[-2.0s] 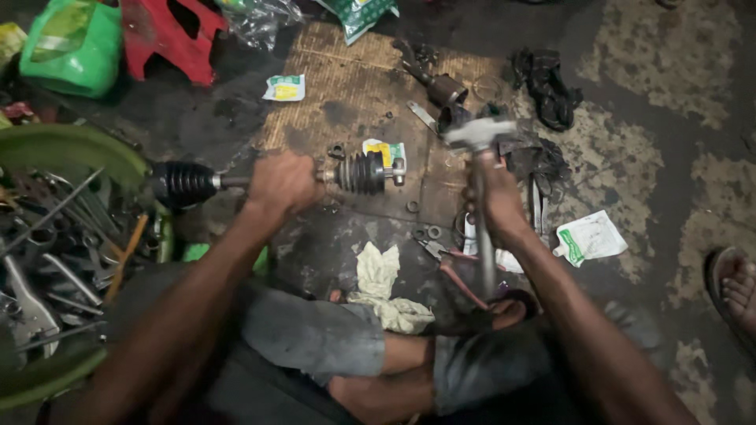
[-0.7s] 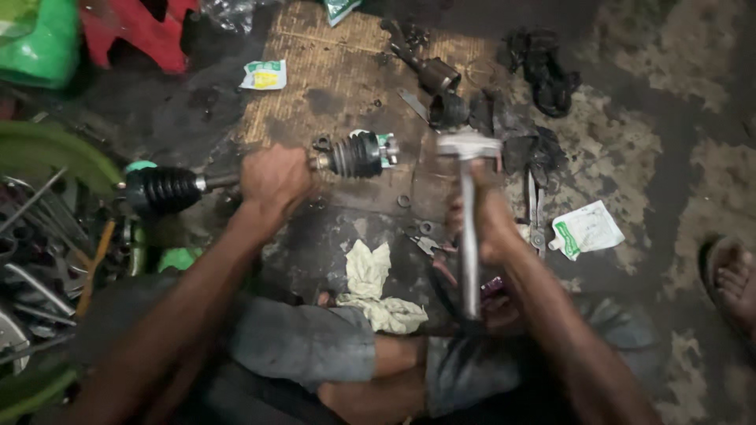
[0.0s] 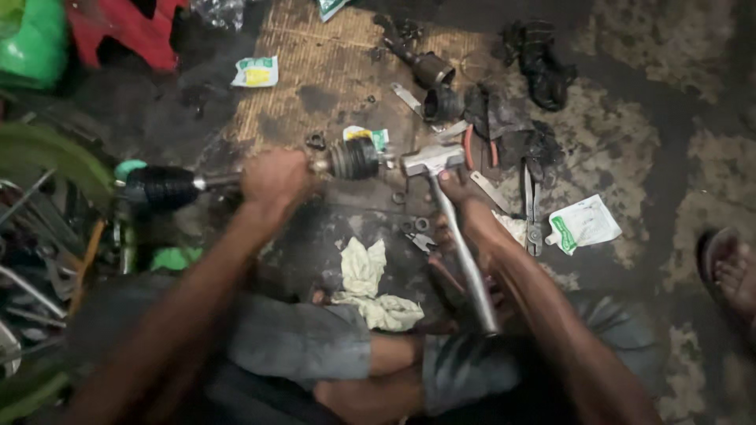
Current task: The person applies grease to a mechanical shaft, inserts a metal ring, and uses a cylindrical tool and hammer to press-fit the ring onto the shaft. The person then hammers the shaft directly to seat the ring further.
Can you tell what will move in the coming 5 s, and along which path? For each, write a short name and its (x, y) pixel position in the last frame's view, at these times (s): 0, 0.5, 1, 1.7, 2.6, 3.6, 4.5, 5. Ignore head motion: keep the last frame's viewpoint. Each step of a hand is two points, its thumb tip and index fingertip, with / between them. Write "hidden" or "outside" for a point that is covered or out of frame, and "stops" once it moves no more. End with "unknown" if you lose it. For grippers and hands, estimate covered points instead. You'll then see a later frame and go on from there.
axle shaft with black rubber boots: (262, 176) (268, 181) (265, 181) (262, 179) (260, 182) (279, 168) (268, 170) (270, 177)
steel hammer: (451, 222) (467, 218) (479, 208) (449, 224) (448, 220) (460, 206) (448, 216) (475, 205)
left hand: (309, 179)/(297, 175) (318, 181)/(299, 177) (315, 183)/(298, 182) (311, 179)/(296, 176) (318, 186)/(295, 180) (326, 179)/(302, 167) (322, 176)/(299, 165) (309, 173)/(295, 170)
right hand: (459, 174)/(443, 196) (471, 164)/(459, 187) (492, 156)/(472, 179) (455, 176)/(442, 197) (446, 174)/(433, 198) (460, 163)/(444, 186) (448, 169)/(438, 193) (484, 151)/(462, 171)

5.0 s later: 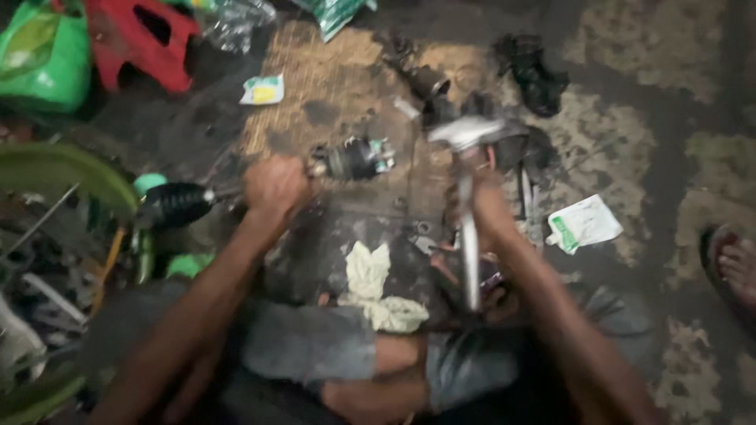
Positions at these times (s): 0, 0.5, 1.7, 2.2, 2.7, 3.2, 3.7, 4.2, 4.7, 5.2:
axle shaft with black rubber boots: (269, 183) (270, 181) (276, 183) (278, 185) (274, 186) (287, 184) (289, 181) (283, 176) (279, 177) (278, 172)
steel hammer: (468, 203) (490, 195) (447, 216) (480, 208) (491, 192) (466, 204) (490, 215) (473, 201) (492, 198) (461, 215)
left hand: (307, 178)/(294, 175) (309, 182)/(301, 181) (317, 183)/(300, 182) (321, 185)/(301, 181) (309, 178)/(298, 180) (314, 178)/(305, 180) (321, 185)/(301, 170) (318, 184)/(307, 170) (320, 184)/(300, 180) (326, 181)/(305, 175)
right hand: (474, 150)/(454, 171) (504, 143)/(481, 165) (451, 170)/(439, 192) (495, 158)/(473, 178) (512, 149)/(484, 169) (478, 153)/(460, 184) (503, 162)/(480, 187) (490, 150)/(462, 175) (514, 150)/(477, 164) (449, 169)/(447, 196)

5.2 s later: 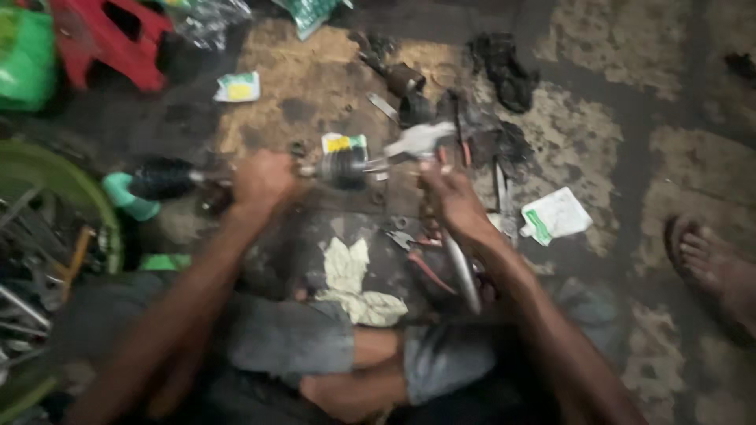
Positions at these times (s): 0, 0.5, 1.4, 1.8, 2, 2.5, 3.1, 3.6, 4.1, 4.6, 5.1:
axle shaft with black rubber boots: (260, 175) (252, 180) (265, 179) (257, 173) (264, 180) (269, 177) (269, 184) (275, 180) (299, 130) (323, 165) (337, 161)
steel hammer: (441, 213) (439, 209) (458, 205) (459, 207) (502, 187) (459, 203) (473, 207) (460, 213) (448, 213) (445, 216) (435, 157)
left hand: (309, 182)/(287, 177) (309, 185)/(288, 179) (302, 177)/(290, 176) (300, 177)/(284, 174) (304, 178)/(289, 177) (313, 183)/(291, 178) (304, 186)/(289, 180) (311, 183)/(304, 165) (327, 112)/(321, 108) (343, 136)/(338, 145) (364, 153)/(362, 145)
right hand: (428, 168)/(427, 194) (429, 167)/(425, 192) (452, 161)/(443, 184) (460, 164)/(450, 186) (530, 138)/(500, 159) (464, 151)/(449, 174) (469, 153)/(460, 176) (439, 171)/(444, 182) (419, 194)/(433, 184) (411, 199)/(427, 188) (387, 159)/(415, 140)

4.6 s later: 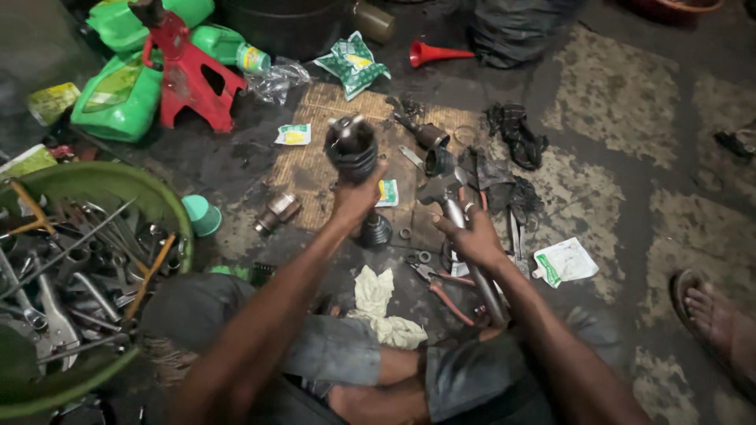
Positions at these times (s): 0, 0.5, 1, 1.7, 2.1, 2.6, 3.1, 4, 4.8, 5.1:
axle shaft with black rubber boots: (363, 189) (373, 188) (391, 172) (405, 176) (406, 180) (412, 176) (411, 175) (412, 174) stops
steel hammer: (463, 238) (462, 184) (444, 138) (464, 145) (460, 157) (460, 150) (460, 152) (594, 78) outside (669, 22)
cylindrical metal joint housing: (279, 213) (279, 213) (279, 213) (280, 179) (375, 48) (450, 54) (460, 58) (451, 52) (462, 55) (462, 56)
left hand: (383, 166)/(376, 174) (397, 182)/(395, 177) (388, 196)/(376, 165) (293, 184)/(279, 179) (386, 75)/(357, 25) (457, 87)/(437, 29) (471, 93)/(444, 30) (468, 89)/(447, 40) (473, 95)/(453, 41) (475, 96)/(454, 34)
right hand: (436, 221)/(448, 215) (424, 181)/(445, 171) (398, 145)/(426, 110) (420, 153)/(457, 123) (413, 152)/(444, 120) (413, 151)/(428, 128) (415, 150)/(436, 129) (565, 24)/(550, 34) outside outside

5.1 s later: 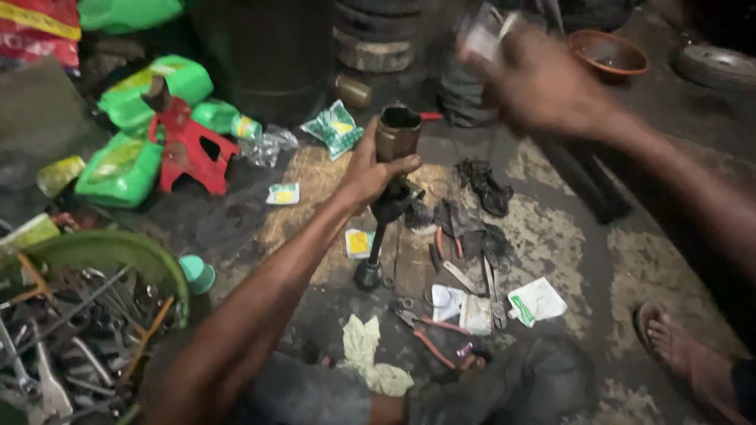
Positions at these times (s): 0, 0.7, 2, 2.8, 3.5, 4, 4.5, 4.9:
steel hammer: (537, 112) (496, 171) (420, 204) (497, 142) (508, 104) (520, 83) (493, 132) (494, 137)
cylindrical metal joint housing: (397, 139) (381, 137) (383, 137) (381, 135) (373, 138) (397, 140) (382, 130) (397, 159)
left hand: (421, 165)/(401, 119) (407, 149)/(391, 121) (402, 167)/(394, 127) (395, 161)/(386, 146) (390, 167)/(384, 148) (407, 167)/(400, 141) (396, 165)/(388, 145) (409, 181)/(403, 152)
right hand: (468, 56)/(485, 70) (463, 133)/(473, 145) (386, 196)/(396, 185) (459, 101)/(461, 112) (446, 68)/(475, 73) (470, 8)/(477, 30) (431, 120)/(456, 111) (409, 133)/(435, 107)

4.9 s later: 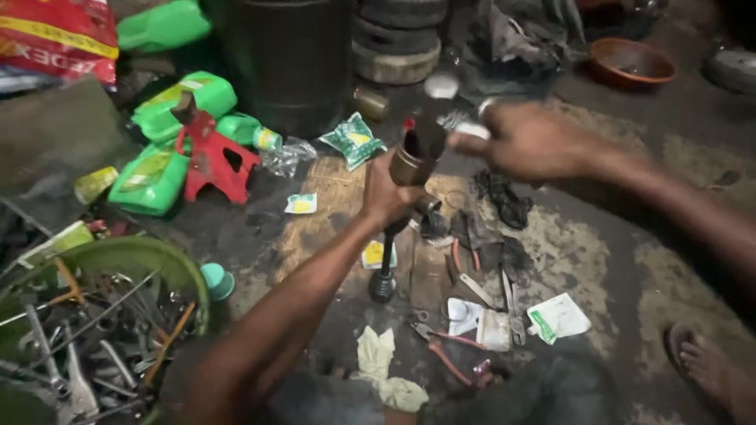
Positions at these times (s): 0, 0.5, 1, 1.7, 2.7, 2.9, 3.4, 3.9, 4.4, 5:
axle shaft with black rubber boots: (389, 242) (383, 228) (392, 229) (375, 231) (344, 263) (309, 265) stops
steel hammer: (514, 144) (441, 209) (433, 200) (416, 204) (437, 276) (449, 281) (450, 284) stops
cylindrical metal joint housing: (412, 163) (368, 134) (319, 159) (283, 229) stops
small metal roller ring: (417, 303) (417, 303) (417, 303) (417, 303) (417, 303) (417, 303) (417, 303) (418, 297) (418, 291) (401, 279)
small metal roller ring: hidden hidden hidden hidden hidden hidden hidden (375, 310) (367, 284) (363, 266)
left hand: (424, 185)/(418, 156) (399, 148)/(389, 143) (343, 162)/(342, 161) (388, 256)/(379, 219) (379, 261)/(370, 251) (347, 275)/(337, 266) (338, 273)/(338, 258) (378, 325)/(375, 315) (373, 291)/(372, 283) (373, 273)/(371, 270)
right hand: (425, 138)/(452, 112) (403, 199)/(421, 184) (395, 201)/(420, 180) (379, 210)/(400, 181) (431, 278)/(438, 263) (435, 276)/(442, 262) (436, 280)/(444, 266) (423, 311)/(420, 303) (423, 299)/(424, 293) (403, 297)/(402, 288)

